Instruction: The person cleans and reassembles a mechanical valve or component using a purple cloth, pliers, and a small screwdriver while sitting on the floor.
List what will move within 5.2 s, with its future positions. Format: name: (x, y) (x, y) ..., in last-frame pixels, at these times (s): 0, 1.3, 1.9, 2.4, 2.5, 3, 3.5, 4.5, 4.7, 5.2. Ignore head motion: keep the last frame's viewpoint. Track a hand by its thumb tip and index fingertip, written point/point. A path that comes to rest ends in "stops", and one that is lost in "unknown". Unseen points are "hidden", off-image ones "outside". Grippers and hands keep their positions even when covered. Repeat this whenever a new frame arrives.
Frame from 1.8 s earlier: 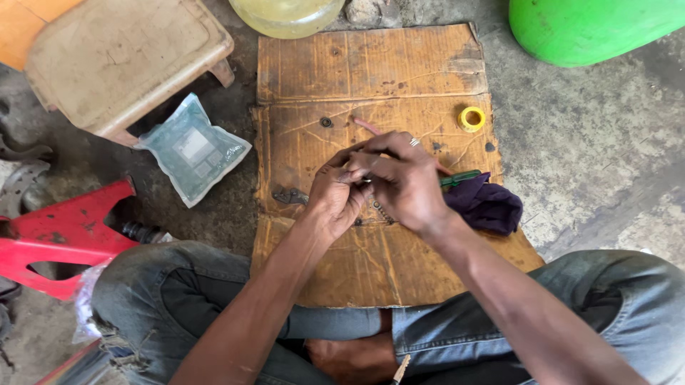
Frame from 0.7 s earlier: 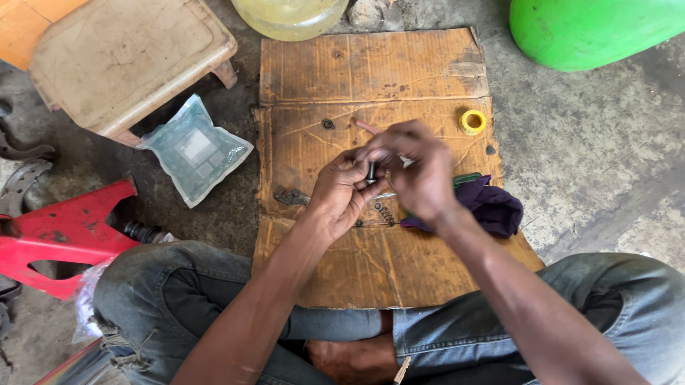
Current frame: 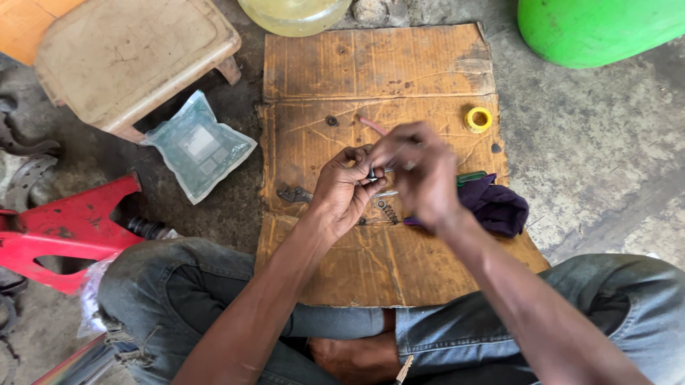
small cylindrical metal piston: (371, 172) (372, 172) (367, 174) (366, 172) (365, 173) (367, 158) (355, 160) (377, 164) (373, 156) (367, 163)
brown sandpaper strip: hidden hidden hidden hidden hidden hidden (392, 135) (383, 146) (385, 148) (376, 160)
left hand: (369, 159)/(364, 156) (373, 175)/(388, 160) (382, 172)/(390, 166) (383, 173)/(390, 169) (382, 177)/(393, 166) (375, 162)/(387, 165) (371, 173)/(373, 168) (387, 175)/(389, 169) (379, 171)/(374, 170) (373, 180)/(367, 172)
right hand: (403, 164)/(374, 157) (383, 157)/(370, 153) (393, 154)/(375, 147) (408, 159)/(383, 152) (402, 164)/(378, 157) (399, 148)/(386, 143) (403, 137)/(398, 129) (401, 146)/(387, 139) (394, 149)/(390, 144) (380, 164)/(377, 157)

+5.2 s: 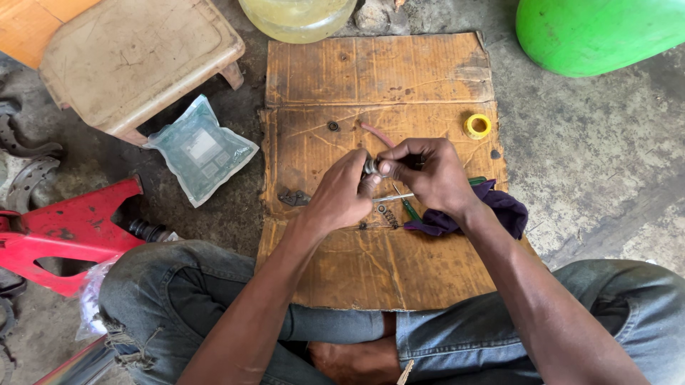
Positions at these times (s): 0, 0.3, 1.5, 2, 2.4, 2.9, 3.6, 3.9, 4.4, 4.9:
small cylindrical metal piston: (369, 167) (367, 188) (373, 191) (366, 199) (366, 199) (368, 193) (365, 192) (369, 189) (356, 178) (361, 183)
brown sandpaper strip: (379, 164) (374, 185) hidden hidden hidden hidden hidden hidden (386, 172) (369, 182)
left hand: (376, 183)/(369, 175) (368, 195)/(359, 197) (354, 204)/(351, 194) (346, 201)/(342, 204) (347, 194)/(342, 200) (355, 202)/(348, 196) (351, 192)/(347, 193) (352, 194)/(349, 195) (361, 178)/(358, 184) (366, 188)/(356, 185)
right hand: (383, 167)/(380, 161) (391, 189)/(374, 182) (397, 201)/(393, 197) (375, 198)/(380, 200) (372, 199)/(376, 201) (395, 200)/(383, 193) (390, 197)/(381, 195) (394, 196)/(388, 197) (388, 172)/(391, 173) (376, 189)/(375, 178)

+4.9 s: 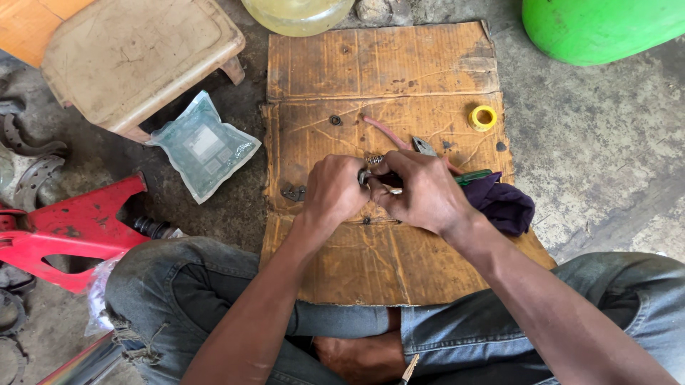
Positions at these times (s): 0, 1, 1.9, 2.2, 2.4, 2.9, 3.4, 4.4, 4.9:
small cylindrical metal piston: (364, 176) (368, 180) (366, 183) (366, 181) (362, 187) (351, 170) (362, 179) (371, 198) (371, 201)
brown sandpaper strip: (371, 175) hidden hidden hidden hidden (378, 160) (368, 178) hidden hidden
left hand: (369, 182)/(359, 179) (354, 184)/(351, 185) (355, 191)/(346, 191) (357, 184)/(352, 182) (361, 176)/(353, 180) (355, 173)/(353, 180) (368, 196)/(369, 198) (359, 199)/(353, 197) (355, 206)/(351, 204)
right hand: (378, 183)/(377, 172) (381, 186)/(377, 192) (383, 191)/(377, 193) (378, 190)/(375, 198) (372, 189)/(369, 206) (384, 170)/(387, 157) (379, 188)/(368, 174) (378, 197)/(381, 197) (376, 205)/(384, 203)

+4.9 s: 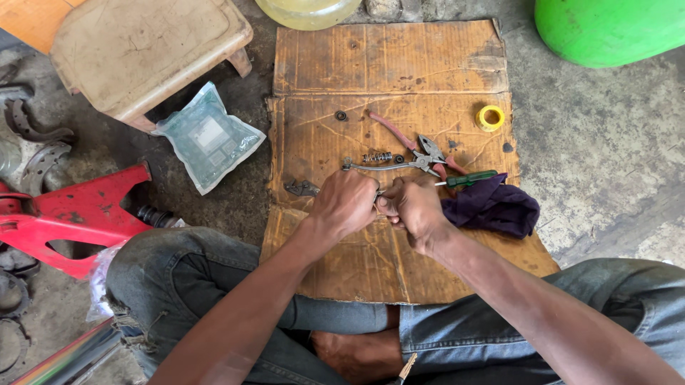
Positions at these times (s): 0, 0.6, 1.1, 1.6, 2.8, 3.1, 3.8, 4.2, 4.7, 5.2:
small cylindrical metal piston: (378, 198) (380, 200) (380, 197) (379, 196) (377, 194) (379, 191) (370, 179) (364, 174) (363, 166) (377, 178)
brown sandpaper strip: hidden hidden hidden hidden hidden hidden hidden (397, 157) (405, 182) (405, 182)
purple cloth: (492, 206) (492, 206) (492, 206) (492, 206) (492, 206) (492, 206) (492, 206) (492, 206) (472, 214) (423, 196)
left hand: (361, 202)/(357, 200) (362, 203)/(357, 201) (369, 206)/(358, 201) (361, 197)/(360, 196) (366, 202)/(365, 195) (364, 200)/(360, 196) (376, 190)/(367, 189) (376, 176)/(362, 187) (379, 185)/(362, 188) (398, 188)/(400, 191)
right hand: (382, 201)/(390, 199) (400, 203)/(390, 203) (385, 203)/(391, 204) (398, 193)/(390, 196) (398, 201)/(393, 194) (395, 193)/(391, 191) (387, 189)/(387, 184) (405, 162)/(403, 157) (450, 175)/(455, 178) (422, 153)/(414, 151)

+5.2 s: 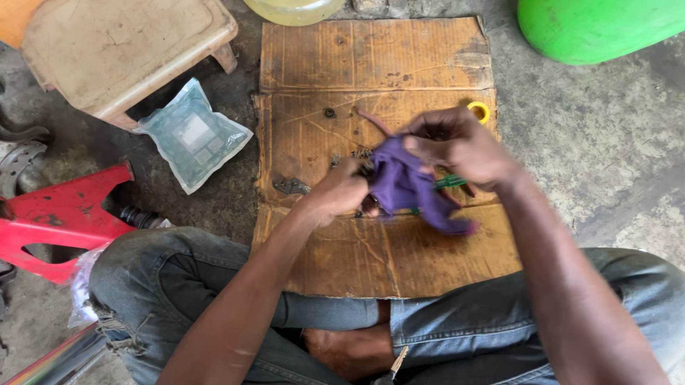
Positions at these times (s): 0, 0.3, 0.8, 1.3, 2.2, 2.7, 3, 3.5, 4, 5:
small cylindrical metal piston: (364, 173) (368, 178) (374, 184) (362, 164) (357, 173) (349, 157) (340, 152) (345, 156) (354, 166) (359, 178)
brown sandpaper strip: (392, 177) (392, 177) (392, 177) (392, 177) (392, 177) (392, 177) (392, 177) (381, 169) (362, 158) hidden
purple cloth: (409, 187) (400, 195) (405, 199) (400, 187) (426, 194) (432, 206) (438, 204) (430, 208) stops
left hand: (385, 182)/(386, 186) (374, 184)/(380, 167) (385, 187)/(386, 182) (360, 175)/(371, 170) (377, 181)/(369, 191) (369, 164)/(355, 176) (369, 161)/(343, 169) (369, 169)/(344, 173) (359, 171)/(354, 173) (349, 190)/(346, 186)
right hand: (408, 147)/(400, 146) (377, 177)/(363, 160) (382, 142)/(386, 151) (382, 168)/(375, 150) (427, 162)/(429, 161) (435, 178)/(431, 183) (433, 189)/(446, 180) (387, 170)/(391, 172) (366, 170)/(364, 164) (367, 178)/(368, 176)

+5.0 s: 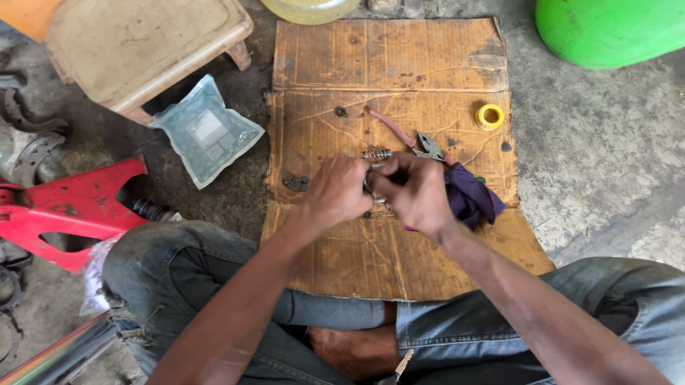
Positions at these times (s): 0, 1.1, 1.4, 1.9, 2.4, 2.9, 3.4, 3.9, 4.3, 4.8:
small cylindrical metal piston: (368, 180) (366, 174) (358, 161) (373, 162) (355, 155) (376, 164) (375, 165) (378, 173) (382, 176) (384, 176)
brown sandpaper strip: hidden hidden (392, 149) (380, 154) (390, 143) (401, 141) (397, 150) (384, 165) stops
left hand: (358, 192)/(355, 188) (356, 181)/(352, 177) (366, 167)/(362, 171) (392, 186)/(390, 178) (387, 180)/(348, 172) (386, 179)/(375, 171) (377, 181)/(366, 185) (364, 182)/(371, 178) (360, 179)/(379, 174) (363, 184)/(378, 175)
right hand: (377, 181)/(378, 179) (373, 171)/(376, 175) (395, 153)/(394, 139) (385, 157)/(381, 147) (411, 146)/(394, 136) (408, 145)/(402, 134) (407, 152)/(398, 145) (405, 161)/(382, 158) (407, 154)/(382, 161) (410, 155)/(383, 155)

